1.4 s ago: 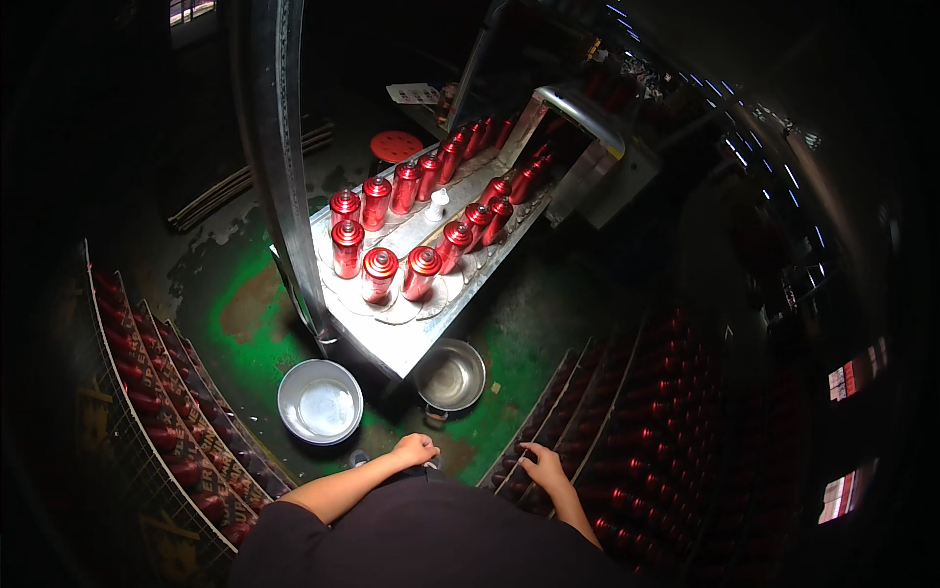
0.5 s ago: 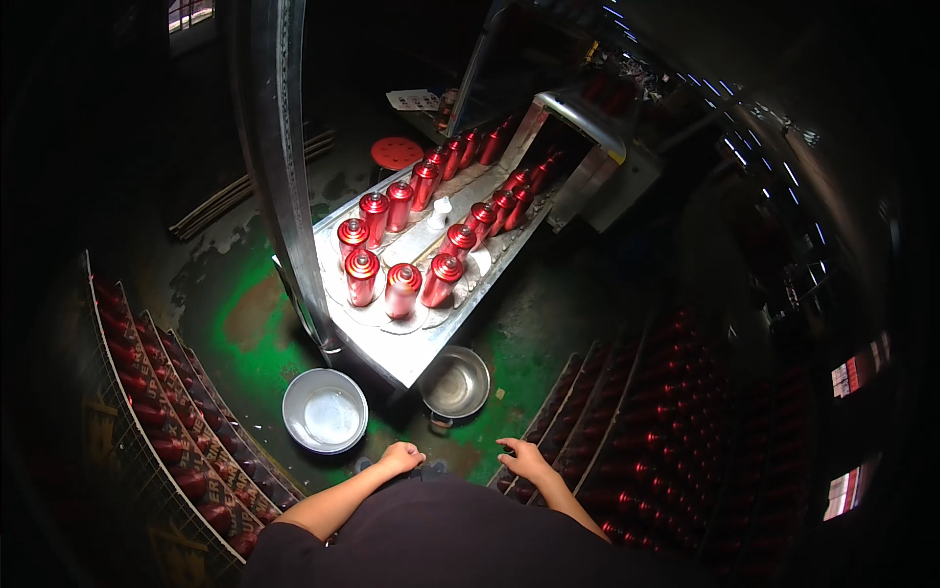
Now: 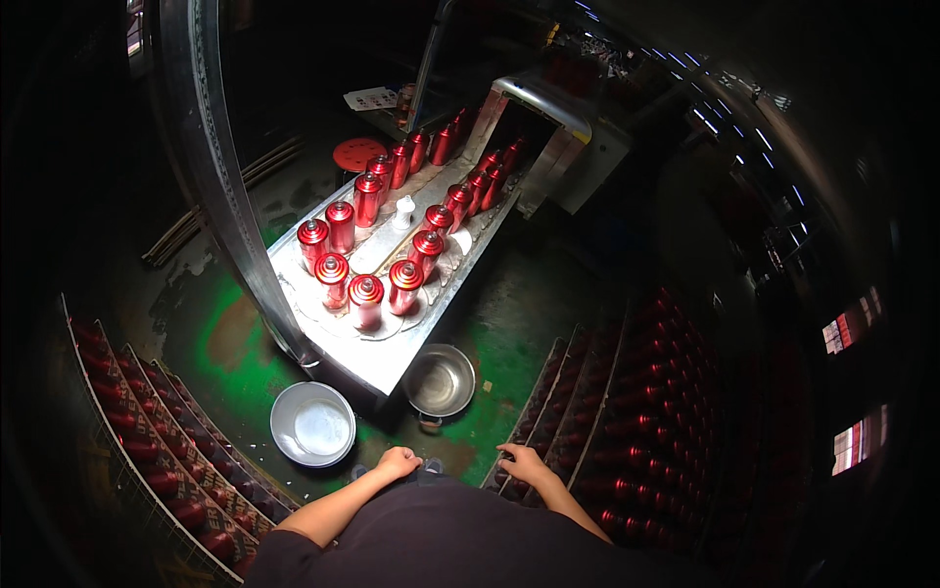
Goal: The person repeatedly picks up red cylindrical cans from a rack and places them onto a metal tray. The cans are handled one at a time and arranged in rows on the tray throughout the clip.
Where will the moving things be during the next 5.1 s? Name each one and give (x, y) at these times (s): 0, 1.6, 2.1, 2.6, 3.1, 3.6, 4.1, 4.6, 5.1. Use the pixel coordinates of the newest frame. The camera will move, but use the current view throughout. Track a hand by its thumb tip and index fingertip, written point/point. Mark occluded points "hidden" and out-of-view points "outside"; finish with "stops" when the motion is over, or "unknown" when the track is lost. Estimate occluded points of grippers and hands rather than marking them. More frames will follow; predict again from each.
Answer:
left hand: (422, 460)/(413, 468) (424, 458)/(416, 463) (423, 464)/(414, 468) (421, 463)/(412, 467) (423, 462)/(414, 464) (441, 440)/(433, 443) (383, 466)/(382, 470) (375, 458)/(376, 460) (375, 439)/(376, 443)
right hand: (498, 462)/(498, 445) (492, 463)/(490, 446) (494, 472)/(491, 456) (505, 463)/(509, 445) (529, 478)/(551, 457) (526, 474)/(541, 455) (493, 415)/(494, 392) (459, 432)/(452, 414) (467, 466)/(464, 458)

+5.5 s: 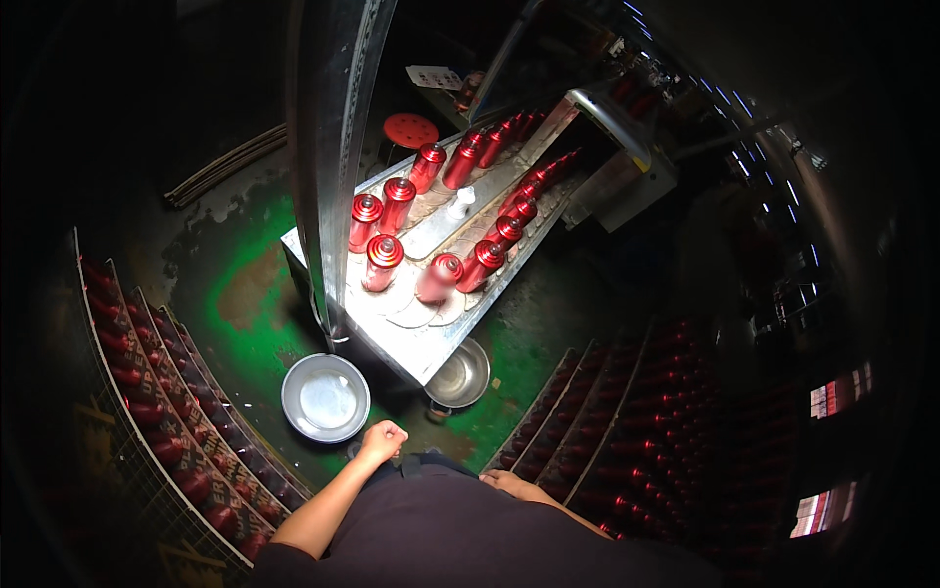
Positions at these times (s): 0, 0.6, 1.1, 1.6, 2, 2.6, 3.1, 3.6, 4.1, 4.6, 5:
red metallic bottle: hidden hidden hidden hidden hidden hidden hidden hidden (603, 506) (593, 508) (593, 481)
left hand: (404, 434)/(401, 437) (398, 433)/(395, 436) (398, 442)/(396, 445) (426, 449)/(422, 451) (411, 446)/(409, 448) (386, 437)/(384, 438) (380, 433)/(380, 436) (432, 445)/(433, 434) (541, 483)/(560, 473) (580, 519)/(595, 523) (577, 498)/(602, 491)
right hand: (478, 476)/(480, 475) (475, 474)/(476, 477) (470, 478)/(477, 476) (493, 491)/(499, 488) (488, 497)/(494, 493) (474, 484)/(482, 475) (474, 481)/(483, 468) (507, 491)/(531, 475) (557, 538)/(581, 531) (564, 527)/(582, 522) (581, 524)/(602, 511)

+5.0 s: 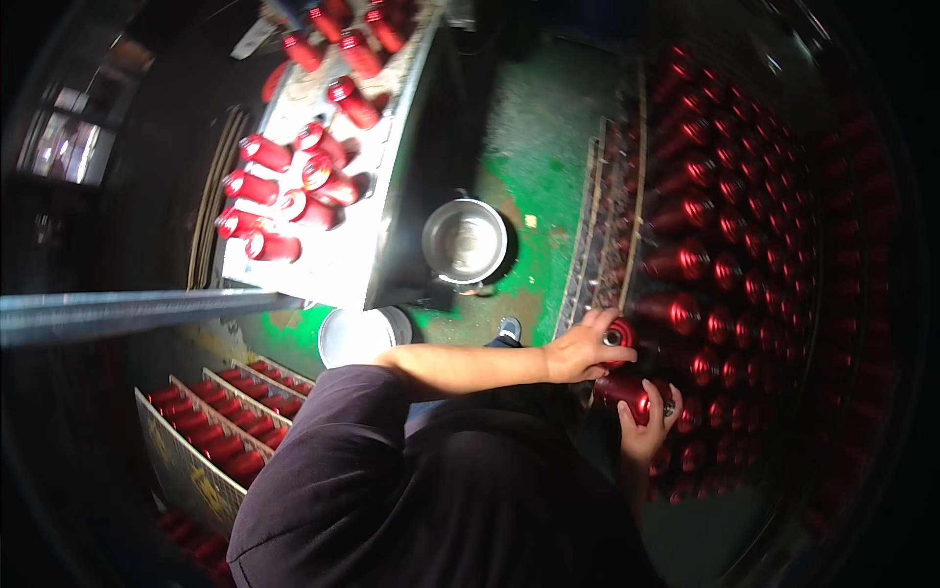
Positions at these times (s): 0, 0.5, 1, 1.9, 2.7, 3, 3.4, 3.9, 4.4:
red metallic bottle: (615, 341) (313, 363) (233, 408) (222, 406) (170, 313) (190, 262) (201, 241) (163, 256) (163, 256)
red metallic bottle: (634, 397) (493, 254) (447, 196) (449, 206) (341, 224) (286, 238) (295, 209) (303, 194) (292, 172)
left hand: (599, 372)/(632, 356) (300, 359)/(306, 332) (253, 397)/(281, 371) (254, 378)/(260, 356) (274, 276)/(247, 253) (275, 243)/(254, 221) (293, 243)/(273, 219) (337, 289)/(304, 270) (325, 365)/(313, 359)
right hand: (624, 405)/(647, 384) (533, 232)/(505, 220) (458, 196)/(416, 199) (490, 195)/(476, 190) (366, 210)/(364, 166) (314, 243)/(296, 209) (315, 229)/(294, 208) (338, 216)/(307, 196) (307, 320)/(279, 305)

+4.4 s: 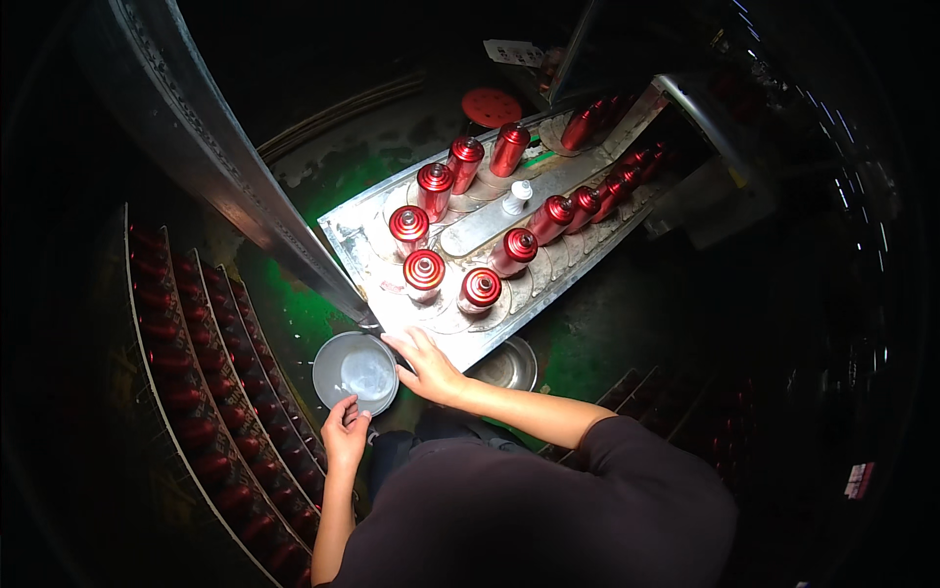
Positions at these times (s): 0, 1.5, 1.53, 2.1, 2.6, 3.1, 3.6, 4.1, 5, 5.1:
red metallic bottle: hidden (109, 548) (110, 550) (145, 576) (144, 572) (152, 475) (264, 424) (271, 403) (317, 409) (327, 410)
red metallic bottle: hidden (59, 473) (59, 473) (70, 459) (78, 482) (184, 421) (495, 403) (570, 386) (573, 348) (562, 338)
left hand: (366, 413)/(354, 396) (104, 540)/(93, 545) (105, 541)/(94, 546) (151, 561)/(133, 564) (147, 563)/(131, 567) (142, 480)/(114, 461) (240, 384)/(281, 379) (266, 385)/(302, 372) (281, 373)/(319, 373) (286, 372)/(314, 367)
right hand: (398, 374)/(385, 339) (92, 444)/(60, 437) (87, 446)/(56, 440) (72, 457)/(50, 444) (93, 463)/(65, 429) (230, 418)/(226, 324) (525, 358)/(482, 354) (581, 373)/(526, 361) (588, 328)/(556, 321) (597, 320)/(569, 311)

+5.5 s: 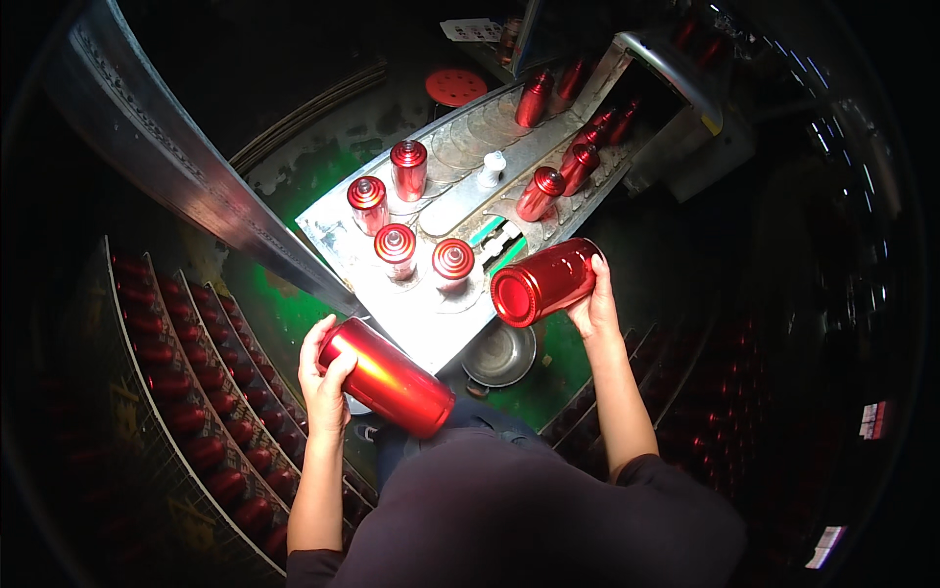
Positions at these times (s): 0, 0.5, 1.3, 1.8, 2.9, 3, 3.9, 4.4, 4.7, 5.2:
red metallic bottle: (386, 378) (412, 328) (489, 259) (478, 196) (429, 208) (431, 210) (542, 244) stops
red metallic bottle: (546, 282) (555, 245) (574, 183) (548, 154) (475, 224) (478, 225) (563, 193) stops
left hand: (349, 354)/(328, 317) (402, 316)/(336, 258) (512, 249)/(432, 192) (486, 203)/(407, 150) (439, 222)/(410, 192) (441, 225)/(412, 195) (512, 362)/(505, 316) (643, 469)/(670, 456) (679, 495)/(709, 500) (676, 497)/(700, 496)
right hand: (598, 255)/(580, 243) (611, 216)/(600, 194) (621, 151)/(613, 133) (563, 138)/(575, 101) (463, 246)/(459, 220) (466, 248)/(463, 222) (594, 425)/(625, 403) (648, 518)/(679, 519) (670, 521)/(698, 515) (673, 521)/(693, 517)

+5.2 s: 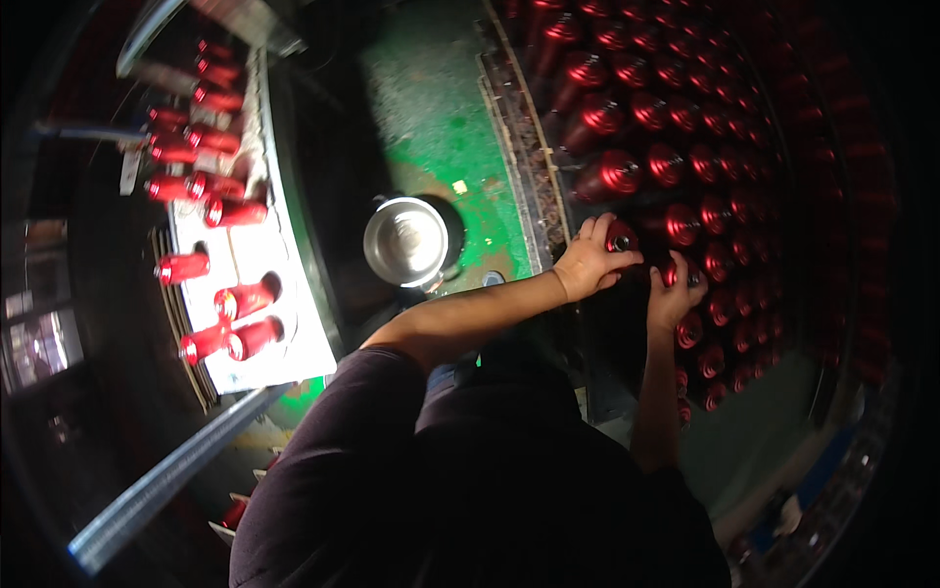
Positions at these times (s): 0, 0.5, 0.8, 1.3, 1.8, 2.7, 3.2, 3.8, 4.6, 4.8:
red metallic bottle: (614, 241) (402, 281) (335, 283) (300, 323) (286, 385) (254, 393) (232, 353) (229, 315) hidden hidden
red metallic bottle: (676, 275) (574, 235) (468, 197) (429, 187) (355, 164) (244, 156) (225, 126) (225, 126) hidden hidden
red metallic bottle: hidden hidden hidden hidden hidden hidden hidden hidden (674, 407) (680, 384)
left hand: (609, 275)/(636, 255) (373, 255)/(390, 237) (333, 256)/(351, 235) (285, 314)/(295, 289) (270, 385)/(272, 367) (279, 378)/(257, 375) (265, 337)/(237, 329) (395, 289)/(375, 250) (634, 416)/(674, 430) (654, 397)/(688, 406)
right hand: (654, 270)/(674, 251) (603, 246)/(610, 207) (478, 195)/(445, 181) (365, 207)/(331, 222) (322, 157)/(322, 151) (223, 188)/(203, 182) (409, 225)/(402, 202) (513, 300)/(519, 275) (631, 462)/(657, 464) (645, 442)/(671, 447)

